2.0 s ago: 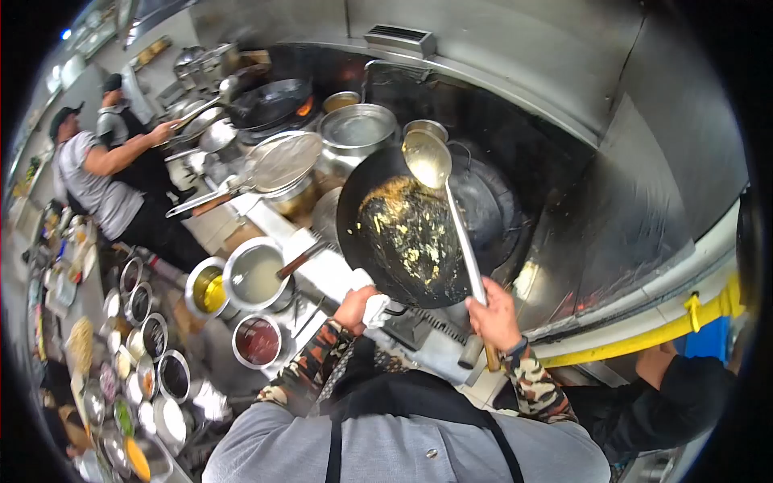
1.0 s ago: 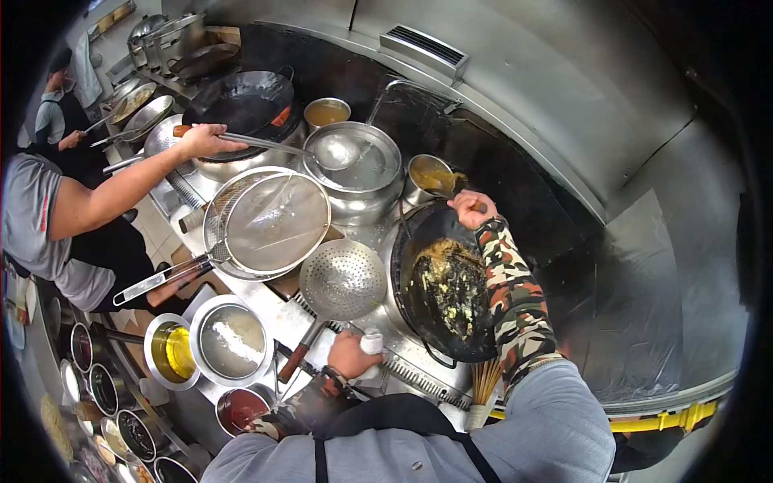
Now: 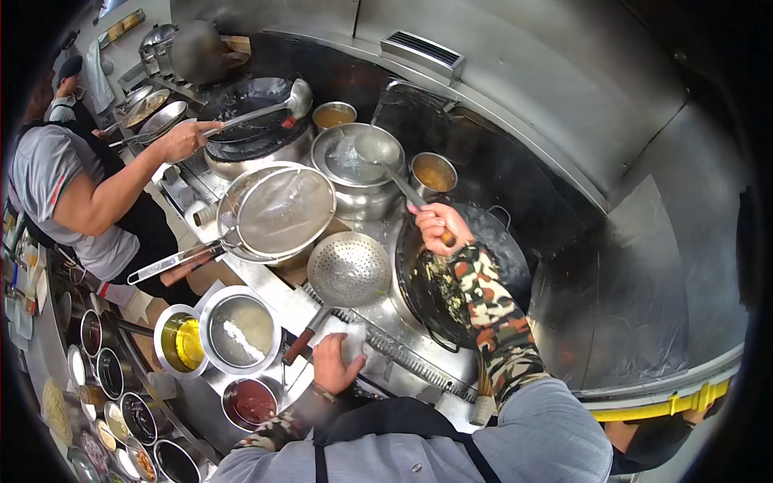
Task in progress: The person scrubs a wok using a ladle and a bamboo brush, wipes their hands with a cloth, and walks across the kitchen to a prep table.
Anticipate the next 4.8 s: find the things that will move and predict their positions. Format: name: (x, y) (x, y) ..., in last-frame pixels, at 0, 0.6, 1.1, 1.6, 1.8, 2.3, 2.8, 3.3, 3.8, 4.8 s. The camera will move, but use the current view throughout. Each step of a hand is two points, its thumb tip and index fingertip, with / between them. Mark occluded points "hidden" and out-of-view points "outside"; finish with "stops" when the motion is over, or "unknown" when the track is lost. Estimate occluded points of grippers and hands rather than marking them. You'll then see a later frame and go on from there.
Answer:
steel ladle with wooden grip: (405, 185) (503, 321) (497, 325) (440, 187) (411, 162) (388, 197) (504, 323) (487, 363) (438, 297) (441, 301)
bamboo wok brush: (484, 392) (484, 392) (484, 392) (484, 392) (484, 392) (484, 392) (484, 392) (484, 392) (548, 335) (464, 295)
left hand: (366, 361)/(346, 342) (418, 419)/(420, 415) (451, 383)/(456, 375) (401, 362)/(401, 340) (355, 361)/(357, 344) (353, 368)/(353, 352) (429, 381)/(432, 362) (479, 397)/(487, 361) (413, 270)/(419, 275) (438, 286)/(428, 301)
right hand: (423, 208)/(420, 209) (530, 363)/(523, 355) (489, 390)/(501, 374) (448, 238)/(451, 240) (414, 209)/(416, 209) (413, 211)/(404, 215) (518, 352)/(511, 354) (490, 398)/(492, 387) (526, 396)/(536, 376) (492, 303)/(496, 294)

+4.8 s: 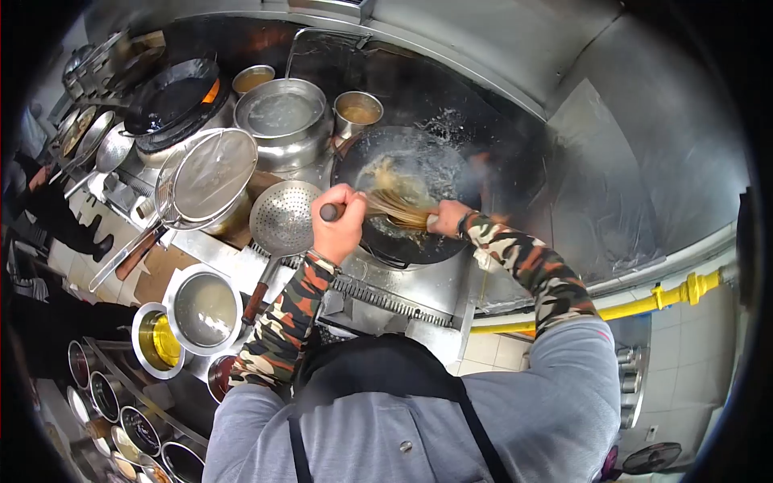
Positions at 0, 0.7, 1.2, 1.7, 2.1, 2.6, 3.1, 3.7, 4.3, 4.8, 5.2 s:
steel ladle with wooden grip: (366, 211) (359, 221) (377, 245) (343, 229) (329, 233) (346, 217) (330, 225) (293, 224) (281, 236) stops
bamboo wok brush: (405, 214) (403, 201) (422, 193) (425, 203) (429, 197) (432, 206) (467, 202) (398, 230) (390, 178) (404, 164) (398, 161)
white cloth: (299, 287) (299, 287) (299, 287) (299, 287) (299, 287) (299, 287) (299, 287) (299, 287) (305, 282) (309, 279) (333, 300)
left hand: (359, 197)/(352, 215) (325, 208)/(324, 226) (348, 268)/(367, 277) (287, 259)/(285, 250) (275, 267)/(268, 264) (317, 242)/(290, 256) (290, 269)/(280, 292) (280, 279)/(273, 291) (314, 294)/(294, 281) (311, 274)/(321, 262) (331, 276)/(342, 284)
right hand: (433, 215)/(437, 207) (444, 188)/(448, 187) (449, 212)/(451, 209) (459, 234)/(459, 219) (455, 223)/(454, 222) (466, 234)/(464, 222) (491, 228)/(489, 217) (422, 225)/(418, 218) (408, 193)/(410, 191) (417, 187)/(421, 181) (407, 179)/(414, 177)

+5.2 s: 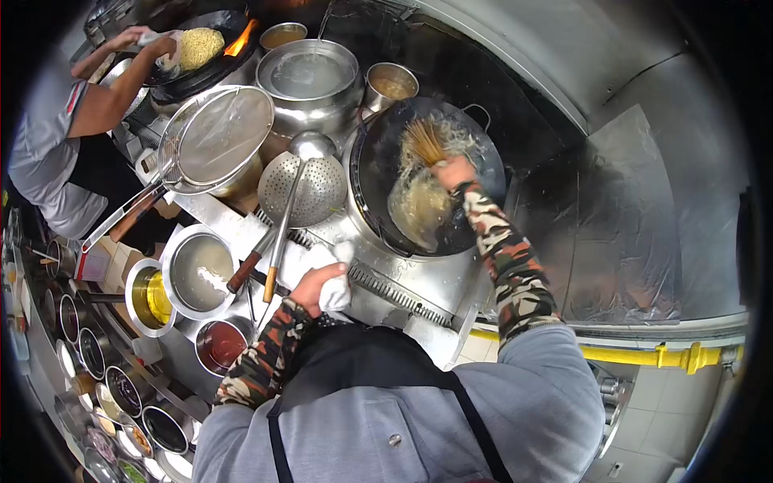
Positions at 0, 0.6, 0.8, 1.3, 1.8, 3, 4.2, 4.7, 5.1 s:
black wok: (431, 176) (434, 178) (429, 181) (432, 180) (430, 182) (429, 180) (418, 190) (421, 194) (430, 198)
bamboo wok brush: (428, 146) (482, 216) (451, 203) (472, 192) (457, 162) (415, 220) (500, 230) (507, 191) (508, 212)
white cloth: (335, 285) (409, 254) (411, 260) (413, 260) (409, 258) (404, 264) (356, 252) (353, 264) (360, 256)
left hand: (337, 263)/(347, 273) (411, 279)/(411, 259) (418, 259)/(414, 261) (414, 268)/(418, 263) (411, 281)/(416, 261) (410, 257)/(414, 263) (368, 246)/(364, 250) (363, 263)/(360, 256) (373, 261)/(371, 248)
right hand: (434, 168)/(442, 166) (500, 245)/(502, 231) (465, 210)/(471, 208) (486, 196)/(491, 190) (479, 184)/(482, 183) (443, 227)/(440, 220) (525, 264)/(532, 257) (529, 232)/(536, 234) (525, 246)/(525, 250)

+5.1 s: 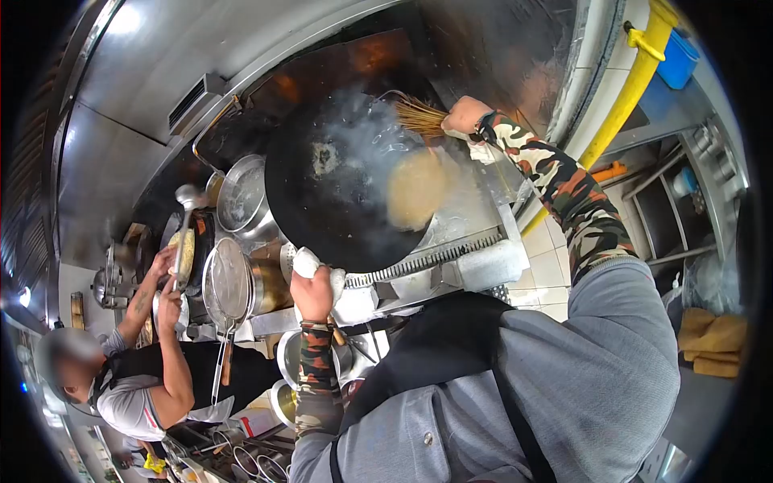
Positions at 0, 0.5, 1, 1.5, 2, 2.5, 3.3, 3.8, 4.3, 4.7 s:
black wok: (353, 184) (365, 176) (354, 196) (371, 167) stops
steel ladle with wooden grip: (306, 275) (306, 275) (306, 275) (306, 275) (306, 275) (288, 216) (268, 186) (378, 164) (403, 185) (417, 186)
bamboo wok brush: (425, 118) (457, 154) (486, 187) (475, 208) stops
white cloth: (318, 273) (308, 266) (311, 274) (369, 241) (327, 353) (326, 335) (318, 349) (367, 330) (381, 358) (362, 417)
left hand: (322, 269)/(318, 262) (317, 275)/(304, 263) (313, 267)/(317, 265) (366, 234)/(375, 239) (322, 345)/(326, 340) (333, 347)/(339, 320) (319, 349)/(321, 329) (362, 332)/(375, 306) (359, 359)/(373, 341) (344, 423)/(355, 403)
right hand: (445, 128)/(457, 128) (469, 182)/(473, 176) (501, 221)/(507, 195) (435, 274)/(423, 253) (330, 313)/(329, 301) (310, 256)/(312, 254) (264, 191)/(263, 203) (396, 185)/(402, 189) (440, 257)/(423, 227) (364, 419)/(368, 404)

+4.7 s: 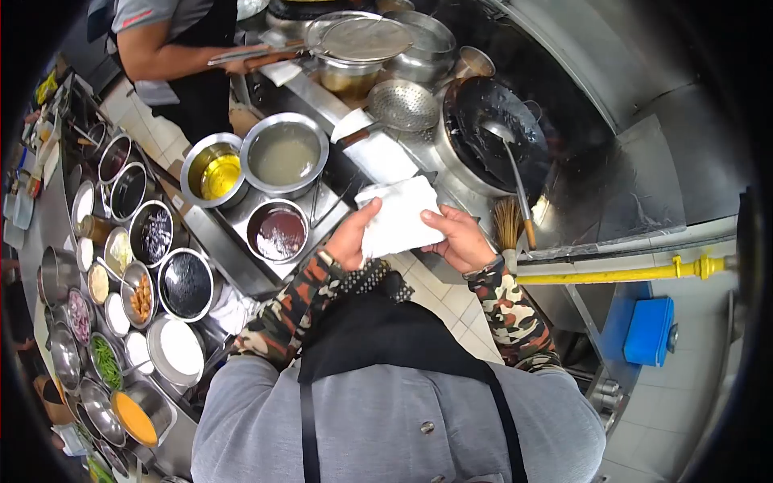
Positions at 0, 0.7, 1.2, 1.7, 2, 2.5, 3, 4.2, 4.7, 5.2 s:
white cloth: (399, 216) (433, 302) (500, 332) (545, 344) (552, 335) (538, 344) (516, 353) (499, 363) (485, 333) (444, 183)
left hand: (379, 202)/(400, 201) (417, 280)/(442, 280) (432, 312)/(432, 284) (445, 314)/(480, 324) (471, 340)/(487, 333) (469, 331)/(481, 330) (444, 298)/(453, 304) (486, 347)/(492, 344) (492, 315)/(495, 324) (451, 170)/(458, 185)
right hand: (423, 216)/(417, 214) (444, 302)/(451, 288) (571, 323)/(571, 318) (615, 341)/(604, 336) (627, 314)/(617, 315) (608, 339)/(600, 335) (586, 360)/(578, 363) (524, 365)/(512, 357) (490, 353)/(487, 341) (519, 203)/(524, 203)

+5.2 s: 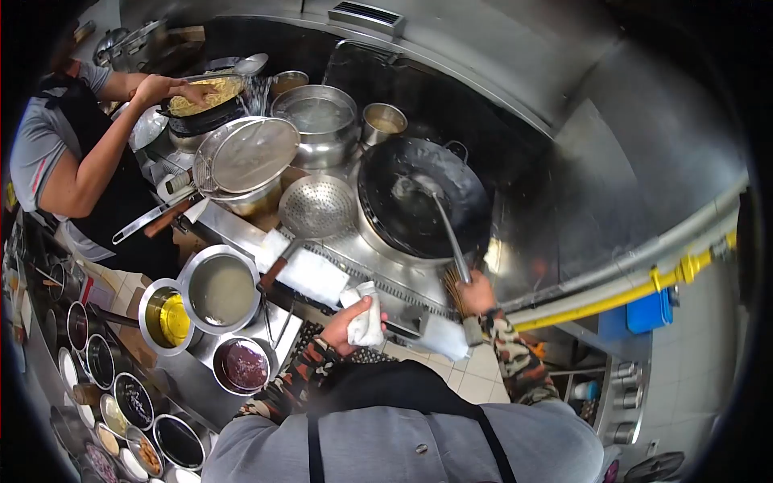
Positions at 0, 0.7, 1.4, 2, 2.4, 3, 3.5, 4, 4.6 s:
steel ladle with wooden grip: (446, 229) (328, 226) (307, 223) stops
bamboo wok brush: (460, 296) (460, 296) (467, 297) (464, 216) (420, 215) (423, 219) (420, 203) (406, 163) (403, 195)
white cloth: (364, 315) (312, 272) (407, 249) stops
left hand: (366, 301)/(380, 308) (313, 255)/(327, 263) (404, 226)/(415, 241) (402, 247)/(403, 251) (408, 240)/(409, 248) (411, 264)/(406, 252) stops
right hand: (459, 285)/(466, 280) (323, 271)/(328, 273) (472, 328)/(480, 324) (500, 226)/(494, 216) (447, 225)/(439, 212) (450, 212)/(441, 205) (448, 200)/(443, 195) (427, 182)/(423, 177) (436, 202)/(432, 192)

